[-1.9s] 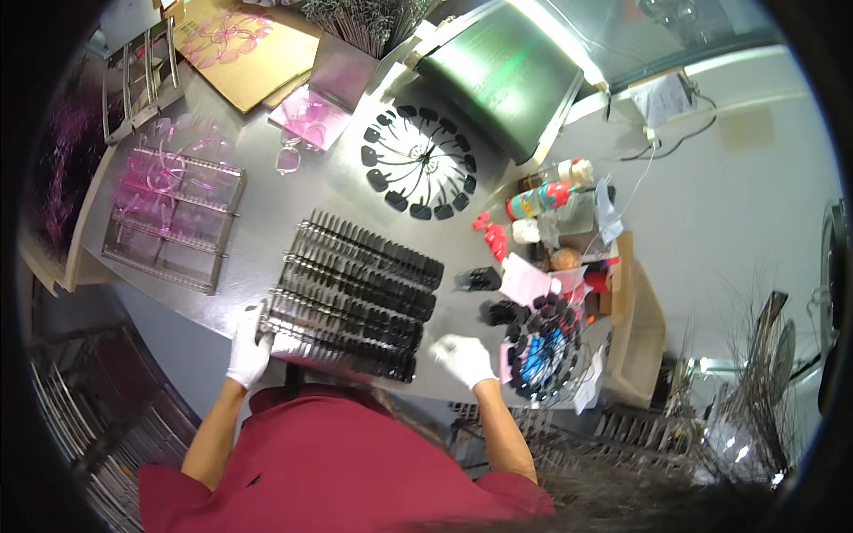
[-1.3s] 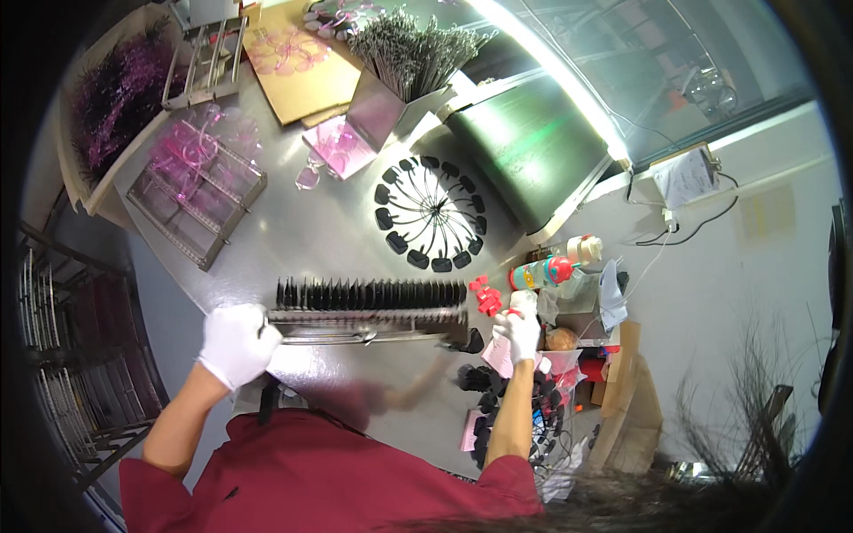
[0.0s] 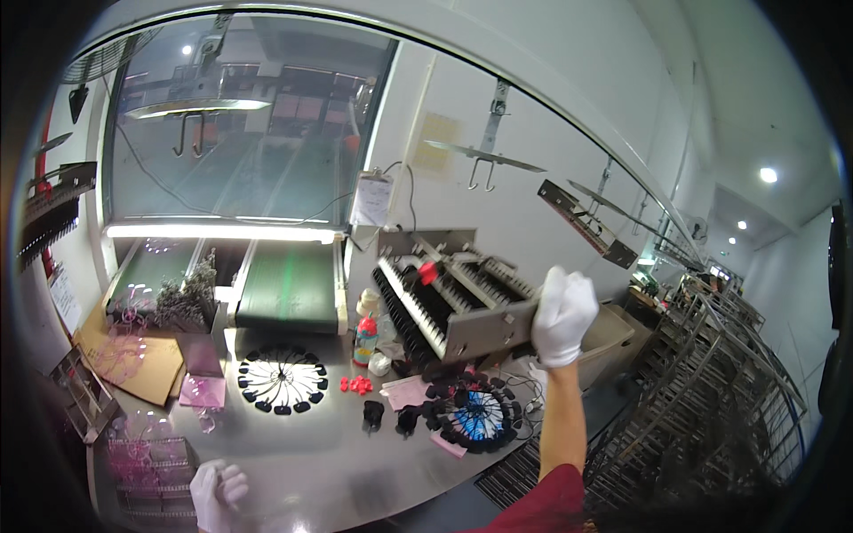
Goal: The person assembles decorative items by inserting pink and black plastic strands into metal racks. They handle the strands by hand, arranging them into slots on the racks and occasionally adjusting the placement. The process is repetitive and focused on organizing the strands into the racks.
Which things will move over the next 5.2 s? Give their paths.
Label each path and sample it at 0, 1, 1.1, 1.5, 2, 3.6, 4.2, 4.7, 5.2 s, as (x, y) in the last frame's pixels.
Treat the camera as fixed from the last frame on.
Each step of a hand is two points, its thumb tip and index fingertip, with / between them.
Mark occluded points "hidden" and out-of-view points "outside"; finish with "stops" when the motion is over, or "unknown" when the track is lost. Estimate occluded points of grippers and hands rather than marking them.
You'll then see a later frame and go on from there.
metal rack of black lenses: (453, 296) (391, 218) (391, 218) hidden hidden hidden hidden hidden hidden
pink lens wheels on plastic sprues: (139, 442) (139, 442) (139, 442) (139, 442) (139, 442) hidden (106, 480) (88, 474) hidden
small red clip: (428, 272) (385, 195) (385, 195) hidden hidden hidden hidden hidden hidden
left hand: (210, 461)/(221, 470) (219, 518)/(224, 519) (205, 514)/(210, 512) (128, 520)/(116, 516) outside/(144, 521) unknown
right hand: (551, 276)/(547, 296) (545, 254)/(547, 244) (494, 296)/(526, 294) (182, 391)/(179, 383) (138, 363)/(143, 357) (166, 421)/(164, 415) (108, 484)/(86, 452) (105, 475)/(91, 453) (133, 455)/(104, 458)

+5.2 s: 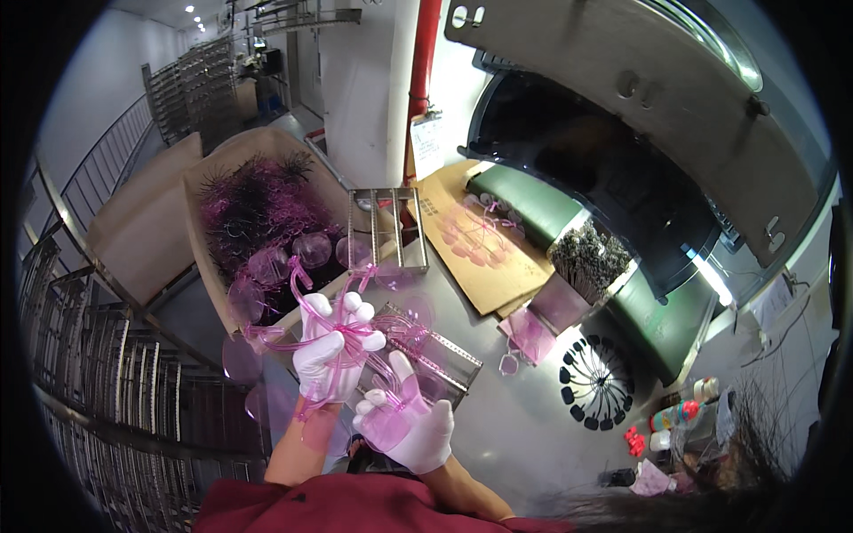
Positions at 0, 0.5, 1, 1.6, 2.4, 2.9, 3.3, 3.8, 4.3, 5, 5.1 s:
pink lens wheels on plastic sprues: (336, 330) (352, 390) (348, 415) (308, 373) (267, 263) (236, 193) hidden hidden hidden hidden hidden
stack of pink lenses: (393, 420) (443, 426) (461, 418) (423, 391) (379, 356) (326, 360) (357, 366) (389, 354) (432, 380) (361, 373) (360, 370)
left hand: (337, 340)/(329, 301) (352, 410)/(340, 367) (322, 429)/(347, 423) (313, 399)/(320, 401) (301, 280)/(283, 267) (275, 230)/(237, 188) (357, 401)/(381, 332) (386, 379)/(410, 346) (394, 380)/(419, 371) (376, 383)/(379, 379) (374, 381)/(377, 377)
right hand: (452, 404)/(392, 359) (477, 401)/(426, 389) (466, 444)/(414, 413) (364, 420)/(358, 409) (371, 356)/(366, 354) (333, 372)/(336, 331) (359, 391)/(372, 361) (365, 406)/(383, 364) (413, 410)/(431, 372) (413, 382)/(420, 361) (412, 381)/(422, 361)

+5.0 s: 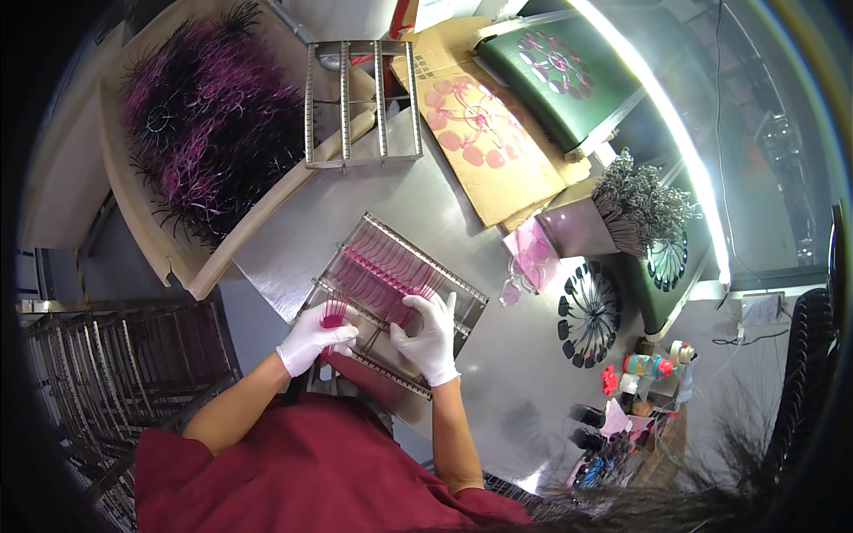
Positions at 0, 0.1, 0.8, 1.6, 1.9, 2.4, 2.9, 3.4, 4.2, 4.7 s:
metal rack of pink lenses: (393, 304) (393, 304) (393, 304) (393, 304) (393, 304) (393, 304) (405, 314) (415, 319) (434, 330) (402, 297)
stack of pink lenses: (333, 320) (331, 316) (443, 349) (441, 328) (443, 328) hidden hidden hidden hidden hidden
thin metal rod: hidden hidden hidden hidden hidden hidden hidden (328, 183) (335, 267) (390, 272)
left hand: (353, 331)/(355, 318) (351, 328)/(353, 315) (438, 397)/(435, 303) (407, 338)/(442, 305) (412, 336)/(451, 305) (592, 226)/(591, 210) (629, 193)/(624, 193) (317, 84)/(318, 86) (280, 220)/(281, 218) (338, 242)/(338, 250)
right hand: (399, 320)/(409, 297) (398, 320)/(413, 297) (395, 401)/(419, 357) (431, 346)/(445, 322) (455, 353)/(476, 320) (443, 342)/(458, 309) (380, 366)/(394, 365) (416, 386)/(432, 396) (454, 402)/(471, 408) (394, 372)/(409, 372)

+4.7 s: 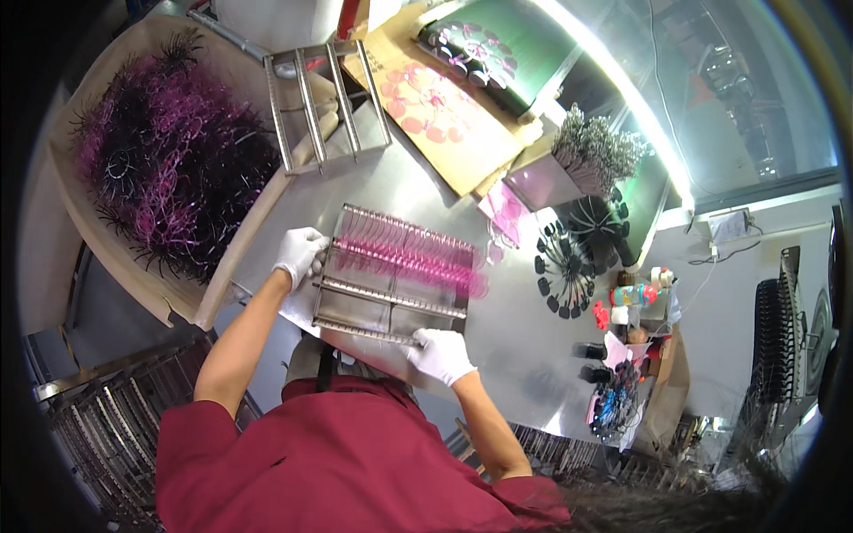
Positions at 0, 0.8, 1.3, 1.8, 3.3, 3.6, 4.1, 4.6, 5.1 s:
pink lens wheels on plastic sprues: (426, 101) (440, 109) (472, 64) (473, 89) (383, 443) (419, 491) (401, 495) (328, 474) (215, 450)
stack of pink lenses: hidden hidden hidden hidden (468, 433) (512, 422) (505, 455) (414, 457) (405, 418)
left hand: (325, 242)/(327, 249) (299, 279)/(301, 289) (306, 273)/(304, 283) (308, 268)/(307, 273) (362, 458)/(357, 428) (380, 502)/(410, 487) (400, 492)/(400, 470) (364, 447)/(375, 434) (278, 468)/outside
right hand: (408, 348)/(421, 344) (446, 124)/(456, 127) (488, 94)/(494, 99) (478, 108)/(480, 114) (464, 445)/(446, 438) (513, 447)/(473, 414) (509, 487)/(467, 465) (436, 486)/(404, 457) (433, 396)/(376, 392)

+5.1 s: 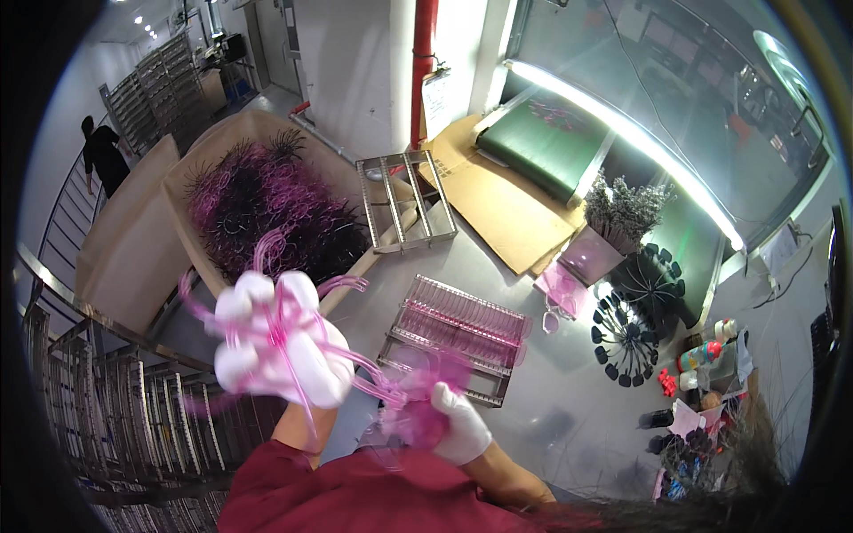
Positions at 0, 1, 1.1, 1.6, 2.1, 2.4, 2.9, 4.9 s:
stack of pink lenses: (426, 404) (470, 401) (478, 389) (472, 376) (429, 388) (355, 368) (377, 377) (403, 351)
left hand: (313, 339)/(258, 355) (472, 416)/(471, 358) (474, 414)/(482, 369) (475, 414)/(491, 361) (374, 384)/(397, 357) (364, 363)/(368, 359) (375, 358)/(380, 359) (420, 417)/(450, 389)
right hand: (450, 384)/(409, 381) (466, 410)/(463, 379) (479, 405)/(477, 369) (448, 430)/(454, 396) (414, 411)/(418, 376) (383, 381)/(386, 355) (386, 397)/(387, 366) (472, 421)/(483, 391)

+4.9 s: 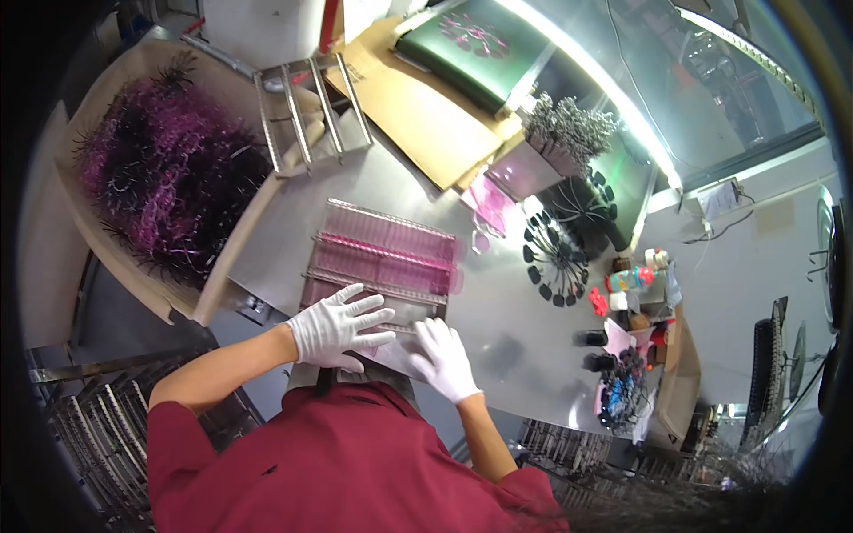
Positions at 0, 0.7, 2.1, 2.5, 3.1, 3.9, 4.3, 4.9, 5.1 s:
stack of pink lenses: (327, 293) (332, 315) (332, 315) (332, 315) (332, 315) (332, 315) (332, 315) hidden hidden
black lens wheels on plastic sprues: (554, 257) (554, 257) (535, 345) (517, 384) (534, 430) (482, 458) (436, 416) (270, 408) (243, 411)
left hand: (359, 368)/(386, 332) (523, 344)/(524, 321) (563, 398)/(555, 343) (545, 429)/(552, 404) (545, 466)/(553, 445) (505, 480)/(502, 447) (463, 446)/(458, 407) (301, 438)/(276, 410) (281, 438)/(260, 405)
right hand: (412, 359)/(419, 325) (585, 207)/(589, 210) (542, 362)/(543, 362) (580, 370)/(591, 345) (589, 407)/(605, 378) (580, 328)/(576, 320) (601, 290)/(608, 270) unknown

